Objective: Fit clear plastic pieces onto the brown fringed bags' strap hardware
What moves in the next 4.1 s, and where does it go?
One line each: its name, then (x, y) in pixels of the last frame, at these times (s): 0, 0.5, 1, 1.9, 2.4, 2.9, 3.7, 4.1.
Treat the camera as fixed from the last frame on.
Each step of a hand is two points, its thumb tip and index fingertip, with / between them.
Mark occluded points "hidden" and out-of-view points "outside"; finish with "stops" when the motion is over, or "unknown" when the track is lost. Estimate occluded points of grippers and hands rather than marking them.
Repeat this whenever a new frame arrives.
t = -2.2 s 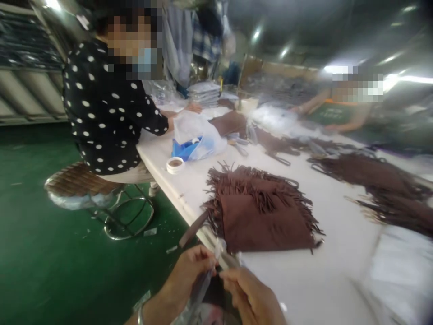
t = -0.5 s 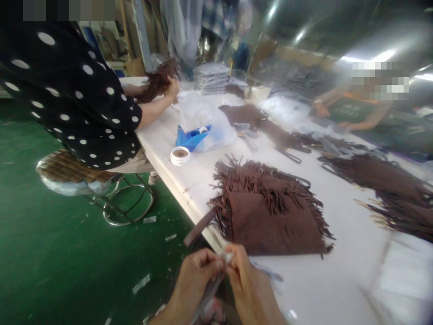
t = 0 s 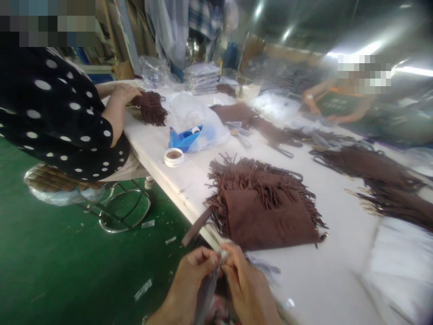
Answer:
long clear plastic sleeve: (210, 289) (205, 288) (217, 273) (219, 285) (219, 292) (219, 300) (230, 259) (220, 312)
left hand: (220, 255)/(217, 261) (217, 258)/(215, 257) (221, 257)/(219, 261) (220, 259)/(220, 266) (221, 267)/(222, 269) (225, 267)/(228, 273) (231, 263)/(225, 267) (231, 258)/(235, 269)
right hand: (231, 265)/(221, 248) (228, 269)/(216, 255) (238, 266)/(236, 247) (233, 260)/(229, 251) (234, 261)/(229, 253) (232, 263)/(229, 256) (244, 293)/(237, 269) (278, 303)/(268, 281)

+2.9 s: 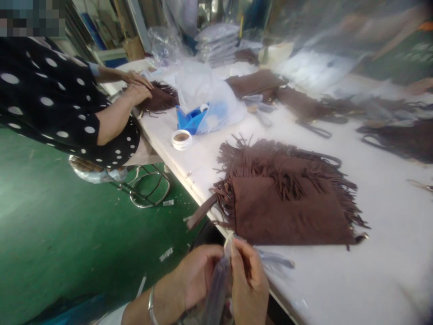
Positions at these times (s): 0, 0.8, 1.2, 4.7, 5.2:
long clear plastic sleeve: (219, 284) (235, 247) (220, 295) hidden hidden
left hand: (228, 254)/(231, 260) (235, 252)/(229, 253) (234, 247)/(239, 257) unknown
right hand: (236, 252)/(235, 243) (246, 284)/(241, 258) (285, 304)/(276, 278) outside outside

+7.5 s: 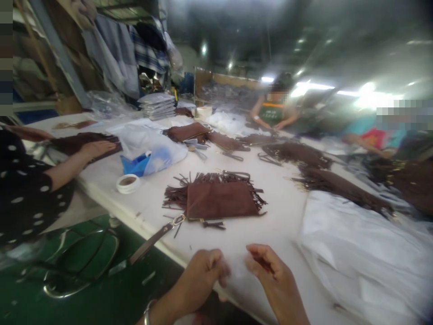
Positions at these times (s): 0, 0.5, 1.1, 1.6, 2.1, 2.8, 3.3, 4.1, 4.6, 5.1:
brown fringed bag: (221, 199) (221, 199) (213, 204) (204, 219) (202, 218) (204, 218) stops
small clear plastic piece: (234, 269) (191, 267) (163, 279) (173, 300) (152, 315) (159, 318) (160, 317) (160, 311) (160, 312) (166, 309)
left hand: (230, 265)/(226, 280) (191, 267)/(185, 277) (164, 274)/(159, 287) (170, 297)/(173, 306) (151, 313)/(154, 317) (158, 321)/(156, 324) (157, 320)/(155, 324) (156, 313)/(154, 320) (157, 317)/(158, 320) (165, 309)/(165, 317)
right hand: (248, 259)/(247, 251) (207, 237)/(205, 236) (199, 241)/(204, 250) (181, 277)/(184, 282) (174, 271)/(178, 287) (173, 271)/(176, 289) (174, 273)/(177, 289) (176, 276)/(180, 290) stops

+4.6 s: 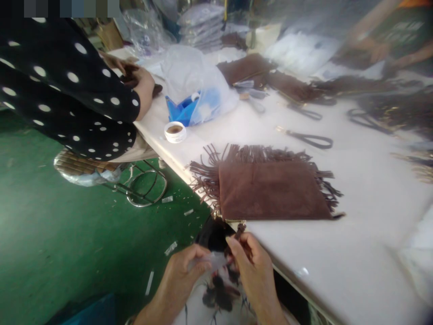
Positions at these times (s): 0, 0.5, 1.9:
brown fringed bag: (271, 190) (271, 190) (266, 202)
small clear plastic piece: (214, 261) (219, 260) (229, 254)
left hand: (210, 261)/(211, 264) (218, 259)/(217, 264) (229, 244)/(231, 240)
right hand: (231, 238)/(232, 249) (229, 239)/(231, 250) (256, 238)/(249, 220)

